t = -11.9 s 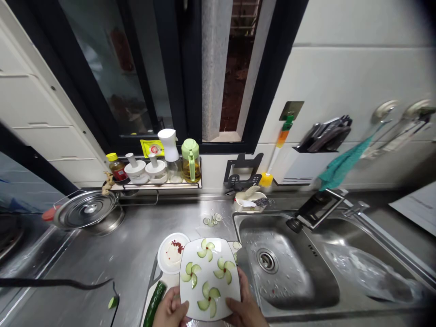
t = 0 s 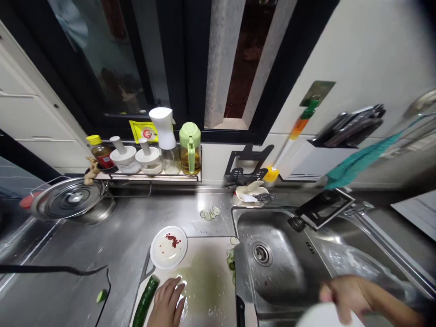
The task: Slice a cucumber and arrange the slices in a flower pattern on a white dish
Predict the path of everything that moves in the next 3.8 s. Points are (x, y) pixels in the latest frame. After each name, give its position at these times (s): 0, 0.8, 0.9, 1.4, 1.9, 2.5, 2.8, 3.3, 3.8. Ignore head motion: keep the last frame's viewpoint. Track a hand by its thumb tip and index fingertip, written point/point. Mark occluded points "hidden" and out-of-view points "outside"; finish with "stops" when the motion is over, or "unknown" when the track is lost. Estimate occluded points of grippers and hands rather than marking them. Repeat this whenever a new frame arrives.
white square dish: (328, 318) (207, 216) (208, 216) (206, 219) stops
long green cucumber: (145, 302) (145, 302) (145, 302) (145, 302) (145, 302) (145, 302) (145, 302) (145, 302) (150, 294)
single thin cucumber slice: hidden (213, 212) (213, 212) (213, 212) (213, 212) (212, 213) (230, 231) (233, 239) (233, 239)
left hand: (183, 299)/(184, 285) (181, 295)/(184, 283) (181, 296)/(184, 283) (182, 295)/(185, 283) (182, 296)/(185, 283) (180, 296)/(185, 283) (181, 295)/(185, 282) (180, 296)/(184, 283) (154, 291)/(155, 279)
right hand: (310, 279)/(309, 274) (218, 224)/(217, 216) (218, 224)/(218, 216) (216, 229)/(216, 222) (217, 227)/(221, 223) (210, 217)/(212, 216) (232, 229)/(229, 232) (238, 271)/(239, 279) (240, 304)/(238, 295)

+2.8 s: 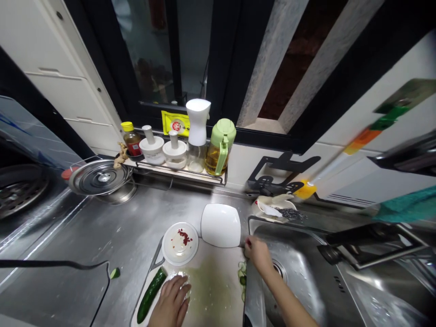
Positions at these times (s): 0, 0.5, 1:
long green cucumber: (151, 294) (151, 294) (156, 286)
single thin cucumber slice: (246, 244) (247, 253) (247, 253)
left hand: (186, 298)/(191, 285) (185, 298)/(190, 286) (161, 286)/(163, 273)
right hand: (248, 242)/(244, 244) (250, 291)/(249, 300) outside/(246, 316)

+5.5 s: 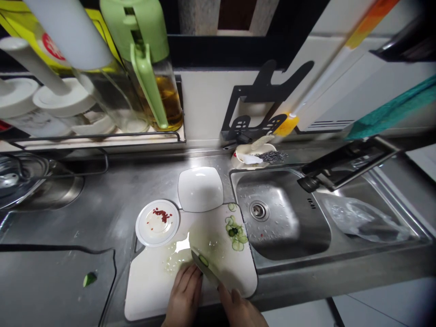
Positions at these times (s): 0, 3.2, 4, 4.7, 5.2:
black-handled kitchen knife: (207, 270) (206, 268) (206, 260) (208, 268) (209, 274)
right hand: (239, 308)/(218, 284) (238, 311)/(217, 285) (238, 299)/(215, 275) unknown

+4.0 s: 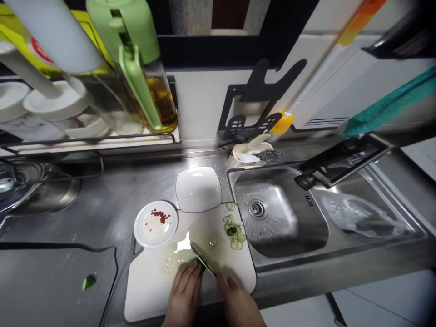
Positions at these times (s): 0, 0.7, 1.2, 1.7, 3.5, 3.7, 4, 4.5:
black-handled kitchen knife: (205, 260) (207, 267) (208, 273) (204, 267) hidden hidden (206, 271) (203, 265)

